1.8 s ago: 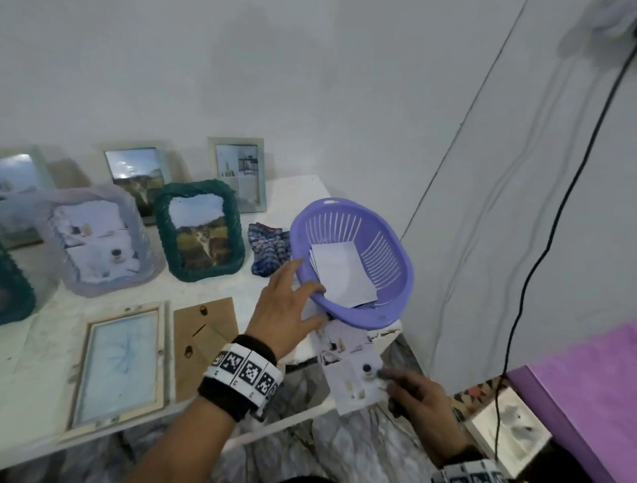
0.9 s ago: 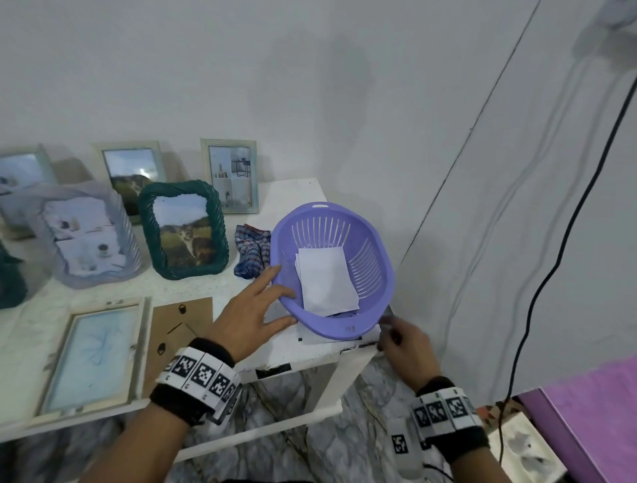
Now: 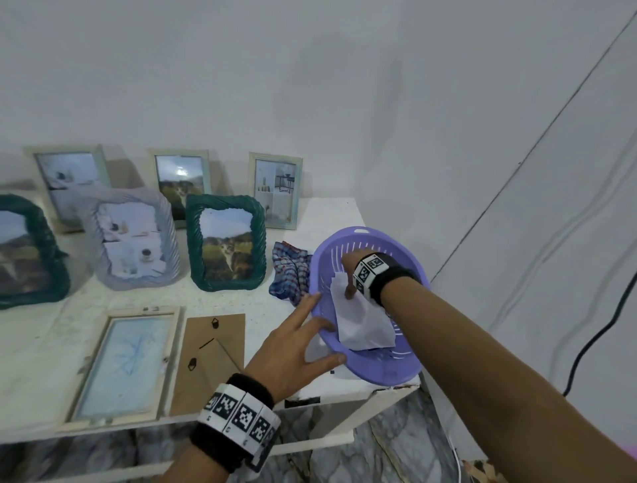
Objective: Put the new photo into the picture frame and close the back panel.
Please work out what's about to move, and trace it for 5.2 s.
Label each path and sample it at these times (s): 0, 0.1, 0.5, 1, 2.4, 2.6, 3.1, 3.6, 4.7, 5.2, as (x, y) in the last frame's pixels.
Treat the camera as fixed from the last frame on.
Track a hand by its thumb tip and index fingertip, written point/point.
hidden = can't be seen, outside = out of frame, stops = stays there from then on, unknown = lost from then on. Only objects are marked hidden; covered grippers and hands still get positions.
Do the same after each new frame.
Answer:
brown back panel: (210, 361) (210, 361) (210, 361) (210, 361) (218, 359) (221, 347) (137, 361) (140, 363) (137, 363) (151, 363)
new cat photo with white back: (361, 315) (361, 313) (367, 253) (155, 305) (115, 366) (115, 366) hidden hidden hidden hidden
left hand: (344, 359)/(337, 330) (345, 358)/(338, 329) (293, 302)/(298, 288) (130, 303)/(137, 290) (71, 377)/(88, 355) (71, 377)/(86, 358) (72, 378)/(84, 359) (73, 377)/(83, 359) (72, 373)/(93, 362) (74, 374)/(87, 356)
right hand: (346, 293)/(348, 265) (348, 282)/(347, 256) (377, 217)/(359, 215) (196, 289)/(199, 247) (196, 366)/(223, 349) (195, 360)/(223, 341) (104, 369)/(141, 354) (172, 364)/(159, 355) (149, 358)/(163, 358) (154, 329)/(158, 304)

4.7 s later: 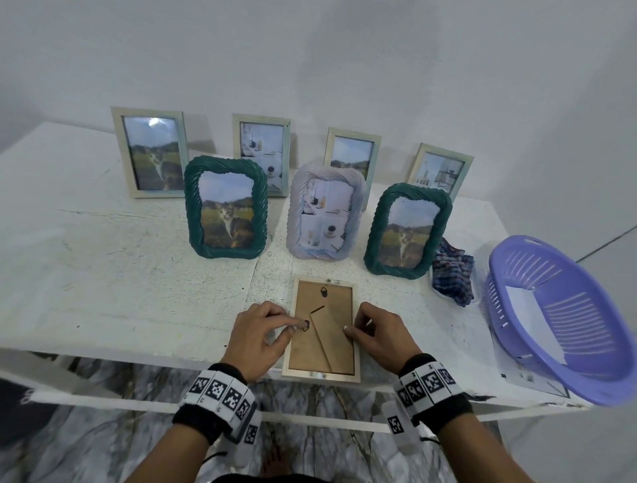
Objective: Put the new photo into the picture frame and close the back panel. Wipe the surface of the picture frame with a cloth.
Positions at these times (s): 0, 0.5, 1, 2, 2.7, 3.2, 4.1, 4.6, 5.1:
light wooden picture frame: (322, 329) (323, 329) (323, 328) (321, 327) (390, 329) (368, 323) (356, 318) (343, 312) (348, 321)
new cat photo with white back: hidden hidden hidden hidden (393, 329) (374, 322) (363, 318) (349, 296) (345, 326)
blue checked cloth: (453, 271) (453, 271) (453, 271) (453, 271) (453, 271) (450, 264) (406, 285) (333, 324) (356, 281)
left hand: (293, 328)/(306, 322) (292, 329)/(299, 316) (292, 329)/(299, 316) (293, 327)/(298, 311) (345, 315)/(352, 307) (343, 299)/(346, 278) (335, 292)/(332, 263) (316, 290)/(316, 259) (321, 291)/(320, 260)
right hand: (346, 328)/(359, 330) (343, 301)/(339, 278) (337, 316)/(337, 282) (316, 352)/(335, 306) (414, 319)/(409, 305) (441, 288)/(438, 287) (426, 296)/(424, 276) (357, 350)/(339, 328) (377, 316)/(362, 286)

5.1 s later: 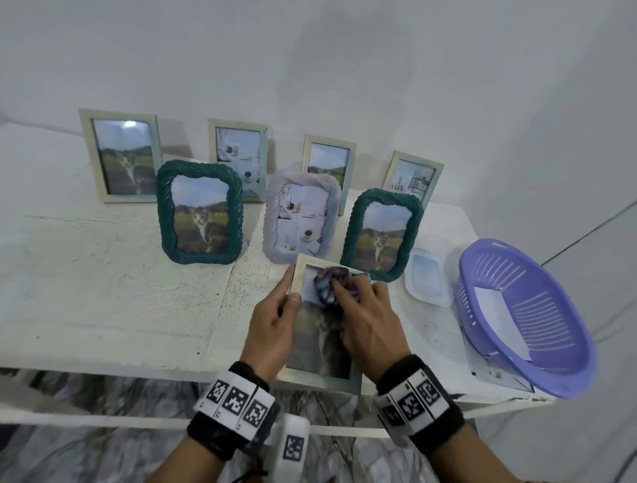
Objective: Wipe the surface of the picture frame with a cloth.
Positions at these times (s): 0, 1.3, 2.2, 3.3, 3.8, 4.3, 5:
light wooden picture frame: (323, 325) (315, 321) (309, 314) (308, 308) (314, 305) (319, 299) (305, 290)
new cat photo with white back: (318, 329) (311, 315) (309, 304) (310, 286) (315, 291) (321, 276) (305, 290)
blue checked cloth: (333, 285) (327, 315) (312, 349) (294, 325) (298, 334) (310, 312) (396, 293)
left hand: (294, 294)/(294, 264) (286, 290)/(286, 263) (278, 288)/(277, 258) (275, 281)/(281, 253) (280, 280)/(288, 256) (288, 272)/(295, 246) (277, 263)/(274, 237)
right hand: (350, 318)/(336, 289) (340, 335)/(325, 326) (335, 354)/(311, 350) (315, 343)/(292, 333) (319, 359)/(297, 347) (334, 331)/(314, 317) (409, 306)/(403, 296)

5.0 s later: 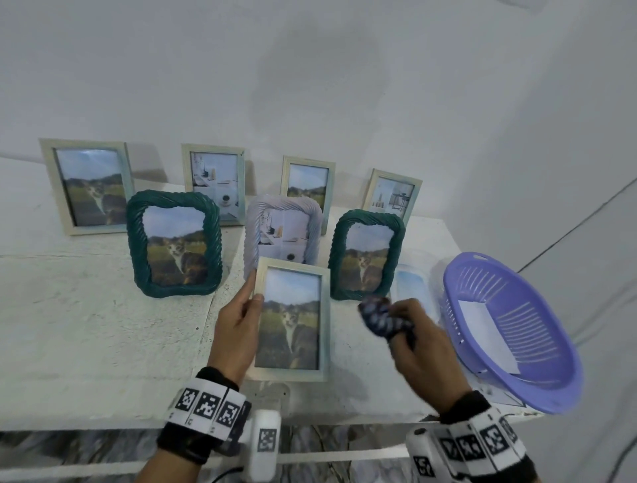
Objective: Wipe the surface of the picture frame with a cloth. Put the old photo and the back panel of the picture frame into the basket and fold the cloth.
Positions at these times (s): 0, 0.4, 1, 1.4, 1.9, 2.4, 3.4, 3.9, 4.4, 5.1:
light wooden picture frame: (290, 320) (281, 318) (294, 314) (309, 330) (300, 325) (340, 330) (508, 178) (460, 208) (451, 219) (449, 220)
new cat photo with white back: (290, 320) (281, 318) (294, 314) (303, 330) (322, 330) (340, 330) (507, 179) (459, 208) (451, 220) (449, 220)
blue checked cloth: (383, 319) (414, 267) (414, 287) stops
left hand: (258, 294)/(255, 266) (247, 294)/(243, 266) (260, 289)/(261, 264) (314, 307)/(312, 291) (302, 302)/(316, 317) (281, 276)/(312, 287) (520, 110)/(482, 146) (463, 161)/(438, 179) (453, 174)/(428, 189) (500, 216)/(484, 211)
right hand: (397, 331)/(390, 321) (409, 285)/(412, 279) (361, 300)/(350, 297) (339, 317)/(317, 308) (320, 343)/(321, 323) (380, 303)/(340, 315) (551, 177)/(539, 163) (496, 203)/(482, 190) (486, 216)/(472, 204) (528, 244)/(514, 235)

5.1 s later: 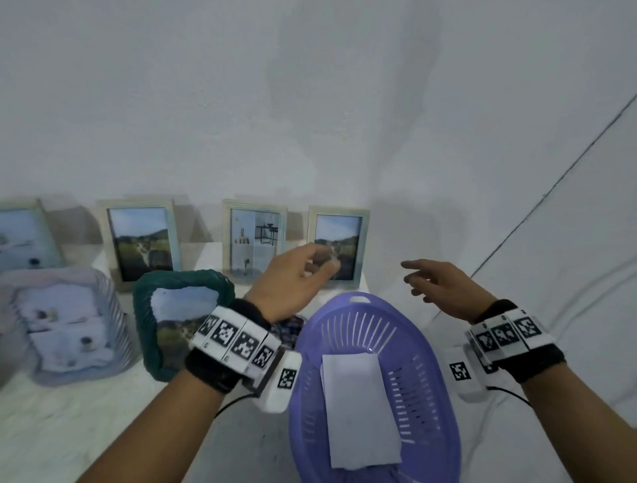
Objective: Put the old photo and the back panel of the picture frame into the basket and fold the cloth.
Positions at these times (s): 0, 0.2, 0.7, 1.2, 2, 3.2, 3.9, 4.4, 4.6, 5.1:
purple plastic basket: (375, 396) (375, 413) (370, 409) (390, 417) (407, 430) (355, 463) stops
left hand: (337, 261)/(334, 249) (314, 338)/(311, 316) (281, 450)/(291, 414) (319, 451)/(324, 414) (352, 463)/(348, 399) outside/(316, 474) outside outside/(156, 476) outside/(170, 465) outside/(177, 465)
right hand: (412, 279)/(400, 265) (412, 343)/(399, 318) outside outside/(423, 456) (451, 479)/(431, 440) outside outside outside outside/(215, 478) outside

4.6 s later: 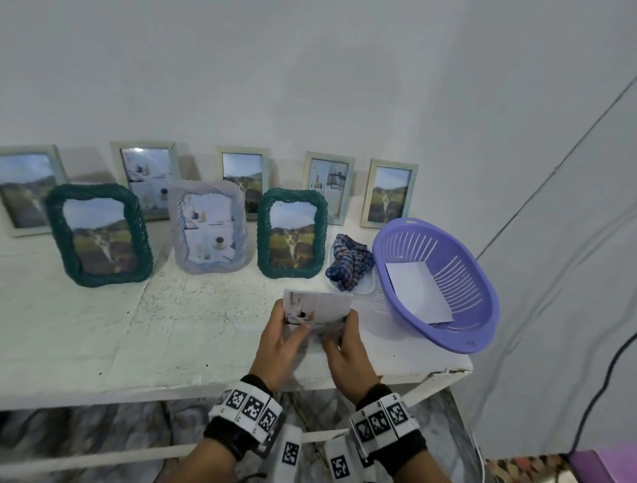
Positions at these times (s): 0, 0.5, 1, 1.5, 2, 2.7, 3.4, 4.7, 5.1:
old still-life photo print: (317, 312) (319, 313) (389, 276) (426, 281) (420, 279) stops
purple plastic basket: (436, 285) (436, 285) (436, 285) (436, 285) (445, 278) (441, 262) (434, 267) stops
blue checked cloth: (349, 262) (349, 262) (349, 262) (349, 262) (349, 262) (349, 262) (352, 274) (300, 327) (307, 322)
small white plastic tray: (356, 276) (356, 276) (356, 276) (356, 276) (354, 269) (351, 258) (361, 286) (290, 340) (290, 340)
left hand: (310, 321)/(307, 300) (317, 328)/(308, 303) (333, 299)/(335, 284) (393, 287)/(380, 270) (392, 287)/(379, 267) (378, 270)/(375, 255) (330, 292)/(333, 271) (289, 304)/(289, 307) (296, 284)/(295, 266)
right hand: (330, 333)/(331, 316) (336, 330)/(333, 328) (417, 293)/(414, 276) (443, 277)/(442, 268) (458, 261)/(455, 246) (465, 266)/(460, 256) (363, 325)/(350, 309) (321, 314)/(327, 315) (311, 292)/(308, 287)

